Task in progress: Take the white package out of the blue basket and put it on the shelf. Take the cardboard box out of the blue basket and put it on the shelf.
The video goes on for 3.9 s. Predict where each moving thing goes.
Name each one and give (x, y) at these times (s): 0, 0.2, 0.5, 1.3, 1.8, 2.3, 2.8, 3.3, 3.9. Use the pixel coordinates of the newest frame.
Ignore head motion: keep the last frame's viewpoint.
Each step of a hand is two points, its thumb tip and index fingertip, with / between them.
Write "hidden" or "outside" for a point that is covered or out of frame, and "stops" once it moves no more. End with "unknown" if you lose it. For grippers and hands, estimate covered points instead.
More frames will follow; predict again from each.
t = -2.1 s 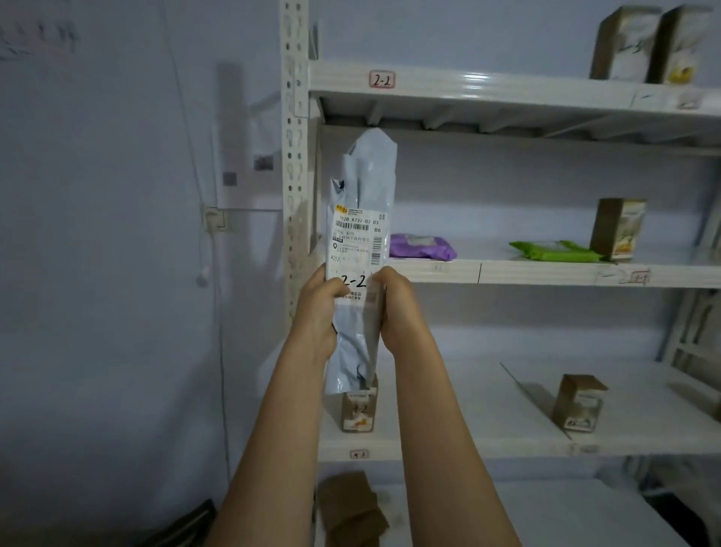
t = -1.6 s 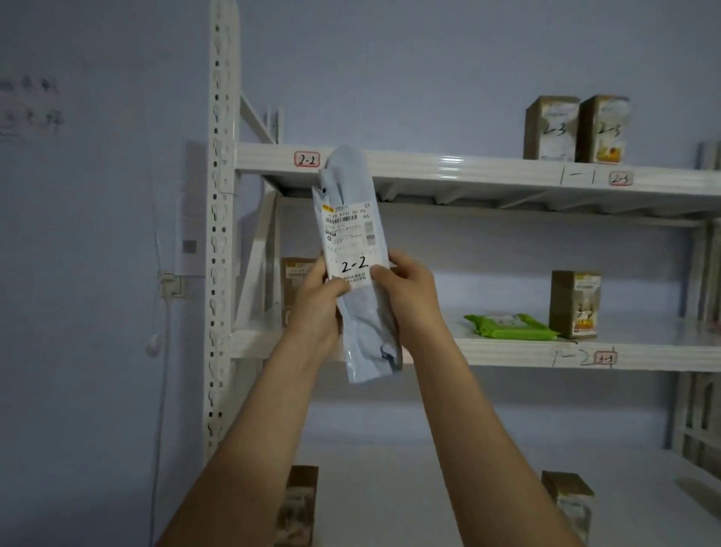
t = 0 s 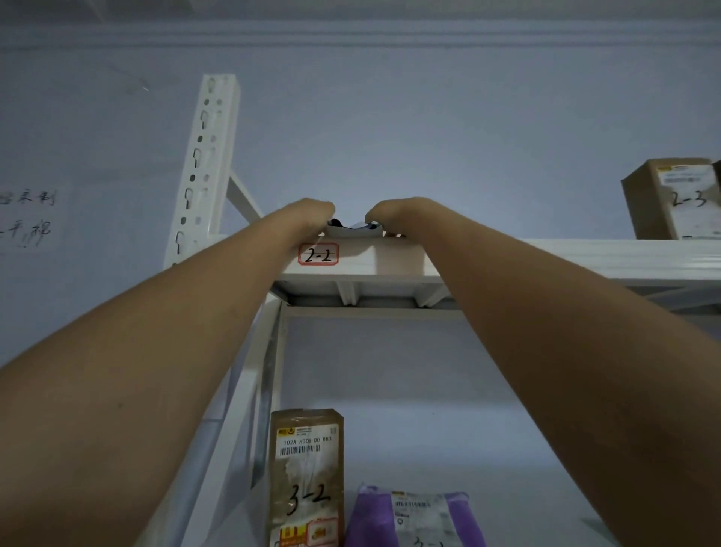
left hand: (328, 220)/(331, 235) (317, 212)/(321, 222) (256, 220)/(239, 223) unknown

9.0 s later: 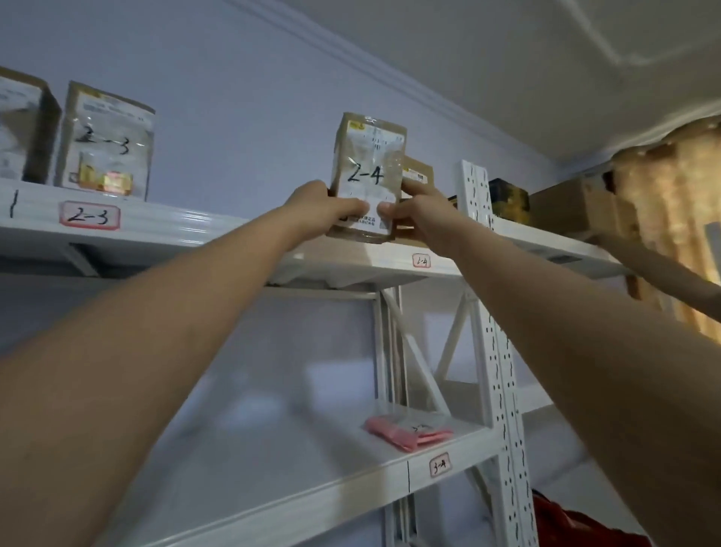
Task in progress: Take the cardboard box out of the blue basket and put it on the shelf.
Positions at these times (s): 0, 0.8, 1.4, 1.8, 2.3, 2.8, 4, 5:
small cardboard box marked 2-4: (367, 178) (345, 192) (338, 199) (339, 201) (336, 202) (336, 202) hidden hidden
left hand: (370, 203)/(351, 203) (356, 212)/(337, 213) (351, 223)/(328, 214) (357, 228)/(338, 213) (340, 227)/(329, 221) outside unknown
right hand: (379, 212)/(373, 192) (361, 212)/(355, 204) (352, 226)/(349, 230) (353, 234)/(349, 227) (358, 226)/(363, 218) (40, 362)/(42, 340) unknown

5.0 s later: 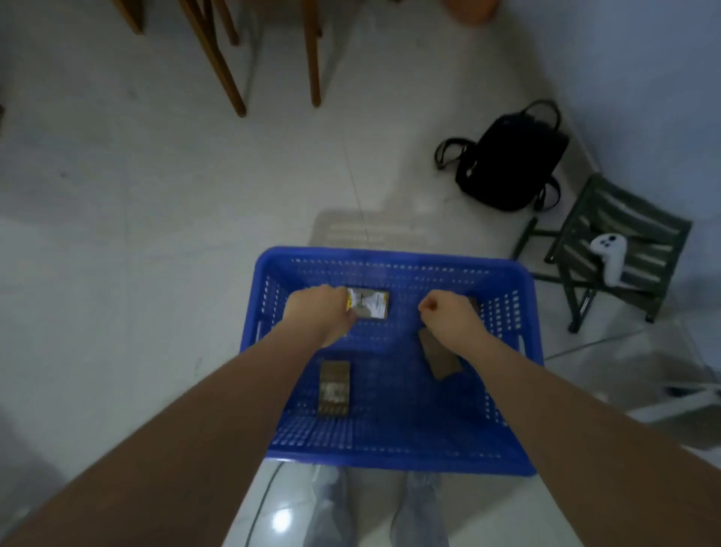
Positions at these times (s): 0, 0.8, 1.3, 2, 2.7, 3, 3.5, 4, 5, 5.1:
small cardboard box marked 4-2: (333, 388) (335, 386) (344, 358) (358, 152) hidden hidden hidden hidden hidden hidden
left hand: (352, 304)/(335, 304) (352, 383)/(317, 365) (343, 347)/(343, 349) (313, 123)/(364, 154) unknown
right hand: (427, 306)/(424, 319) (380, 370)/(381, 377) (384, 366)/(384, 374) (397, 125)/(380, 146) unknown

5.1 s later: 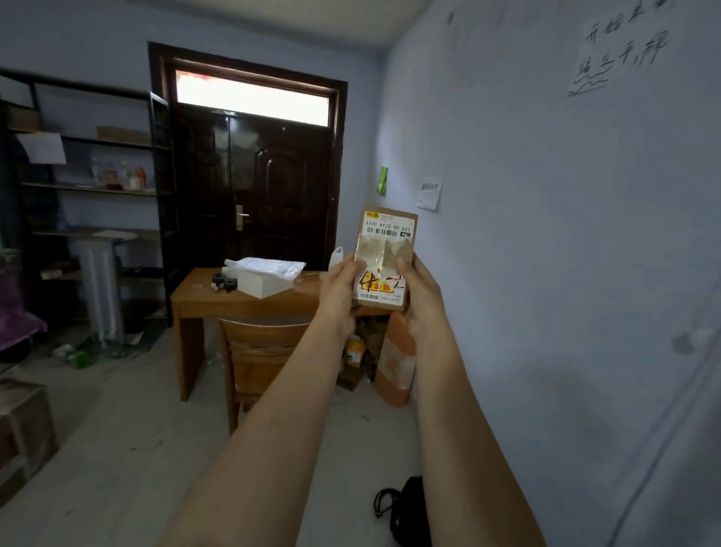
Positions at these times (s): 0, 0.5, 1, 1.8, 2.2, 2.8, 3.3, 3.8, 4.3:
small cardboard box marked 4-2: (383, 258) (376, 266) (397, 271) hidden hidden hidden hidden hidden hidden
left hand: (364, 264)/(369, 259) (357, 271)/(365, 265) (375, 276)/(381, 271) outside unknown
right hand: (394, 260)/(394, 252) (388, 268)/(390, 258) (408, 274)/(409, 261) unknown

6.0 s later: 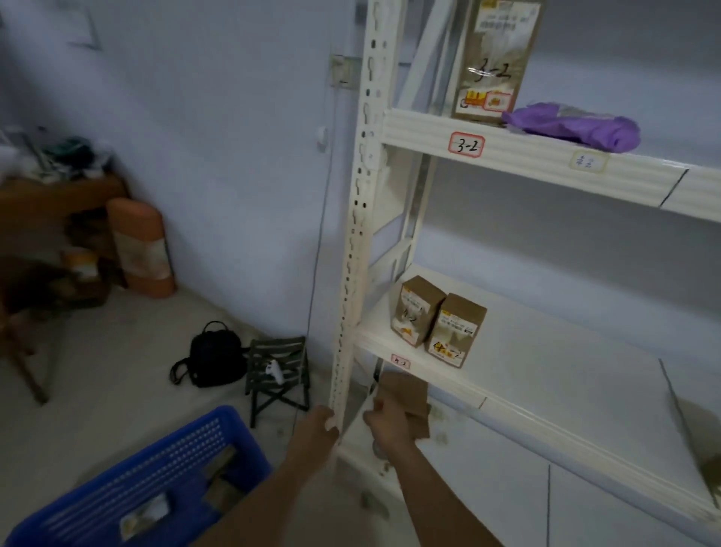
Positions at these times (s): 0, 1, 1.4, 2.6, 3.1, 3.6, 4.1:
small cardboard box marked 4-3: (145, 517) (145, 517) (145, 517) (148, 513) (125, 485) (15, 298) outside
left hand: (334, 427)/(335, 417) (73, 368)/(71, 364) (47, 432)/(46, 432) (137, 518)/(123, 530) (104, 491)/(107, 499) outside outside
right hand: (363, 411)/(367, 409) (117, 366)/(120, 360) (124, 416)/(125, 405) (160, 511)/(167, 502) (137, 473)/(145, 464) (31, 284)/(30, 269) outside

